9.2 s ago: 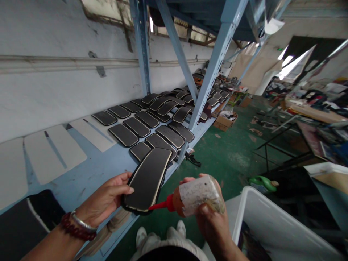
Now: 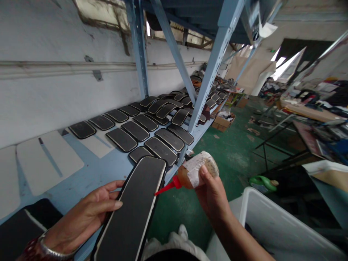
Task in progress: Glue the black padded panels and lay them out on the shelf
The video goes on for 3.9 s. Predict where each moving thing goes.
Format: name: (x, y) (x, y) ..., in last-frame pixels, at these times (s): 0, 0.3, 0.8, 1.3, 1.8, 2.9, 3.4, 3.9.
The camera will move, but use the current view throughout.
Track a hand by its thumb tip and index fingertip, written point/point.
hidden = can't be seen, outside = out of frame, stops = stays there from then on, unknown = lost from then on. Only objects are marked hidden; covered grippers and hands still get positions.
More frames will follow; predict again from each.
glue bottle with red nozzle: (196, 171) (193, 178) (189, 194) (200, 186) (208, 179) (198, 177) (169, 201) (182, 199)
black padded panel: (133, 210) (130, 212) (129, 204) (130, 192) (137, 180) (126, 168) (138, 172) (150, 175)
left hand: (127, 204)/(131, 182) (127, 200)/(130, 181) (123, 196)/(125, 179) (117, 193)/(116, 177) (126, 188)/(124, 172) (126, 180)/(123, 169) unknown
right hand: (202, 166)/(198, 160) (200, 176)/(196, 165) (199, 196)/(192, 173) (210, 188)/(204, 164) (217, 180)/(212, 160) (204, 170)/(196, 167) (181, 191)/(169, 184) (190, 189)/(177, 182)

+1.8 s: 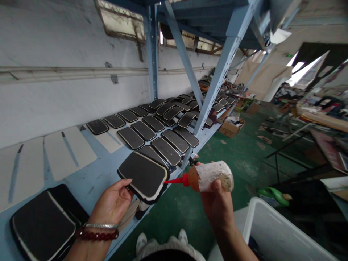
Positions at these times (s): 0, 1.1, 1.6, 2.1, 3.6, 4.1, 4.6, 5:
glue bottle with red nozzle: (209, 178) (199, 176) (170, 195) (182, 194) (221, 171) (219, 172) (214, 176) (205, 180)
black padded panel: (142, 175) (133, 162) (144, 167) (154, 171) hidden hidden (146, 196) (149, 194)
left hand: (132, 180)/(131, 166) (133, 173)/(131, 163) unknown
right hand: (217, 178)/(214, 160) (206, 170)/(199, 168) (182, 186)/(171, 179) (191, 185)/(179, 179) (230, 167)/(223, 160) (227, 168)/(224, 164) (221, 171)/(218, 167) (212, 176)/(208, 171)

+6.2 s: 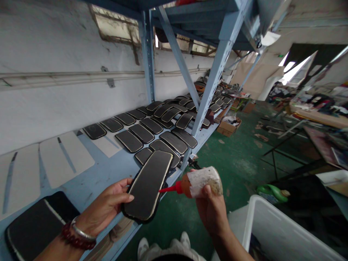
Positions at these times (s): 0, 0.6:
glue bottle with red nozzle: (200, 183) (199, 162)
black padded panel: (148, 185) (164, 189)
left hand: (138, 196)/(141, 185) (154, 205)/(154, 191)
right hand: (206, 186)/(206, 171) (204, 160)/(206, 155)

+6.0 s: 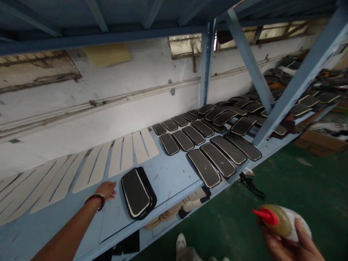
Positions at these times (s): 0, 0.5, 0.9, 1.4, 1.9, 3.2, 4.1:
glue bottle with red nozzle: (283, 222) (282, 219) (275, 207) (281, 177) (278, 177) (290, 186) (270, 196)
black padded panel: (135, 192) (134, 192) (143, 185) (187, 217) (187, 221) (188, 203) (189, 205)
left hand: (118, 180)/(115, 181) (131, 190)/(121, 194) (142, 181)/(141, 174) (189, 203)/(193, 194) (188, 203)/(192, 195) (187, 195)/(191, 184) (194, 189)/(193, 179)
right hand: (284, 221)/(277, 213) (284, 218)/(279, 208) (279, 203)/(276, 196) (293, 169)/(279, 160) (288, 172)/(276, 161) (303, 180)/(291, 173) (281, 193)/(274, 183)

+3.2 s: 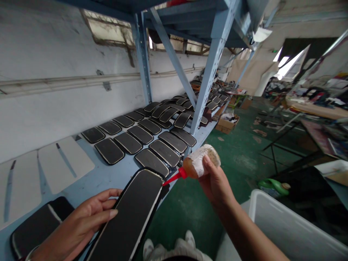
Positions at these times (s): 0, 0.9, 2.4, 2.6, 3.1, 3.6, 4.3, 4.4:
glue bottle with red nozzle: (200, 162) (190, 175) (200, 174) (202, 172) (194, 177) (186, 180) (169, 189) (171, 189)
black padded panel: (129, 216) (130, 217) hidden (138, 183) (138, 180) (130, 176) (153, 169) (152, 170)
left hand: (121, 210)/(127, 193) (128, 199)/(130, 187) unknown
right hand: (204, 156)/(201, 153) (195, 170)/(193, 164) (206, 174)/(205, 157) (207, 171)/(207, 156) (201, 179)/(199, 164) (194, 172)/(189, 170) (177, 180)/(169, 177) (178, 180)/(170, 177)

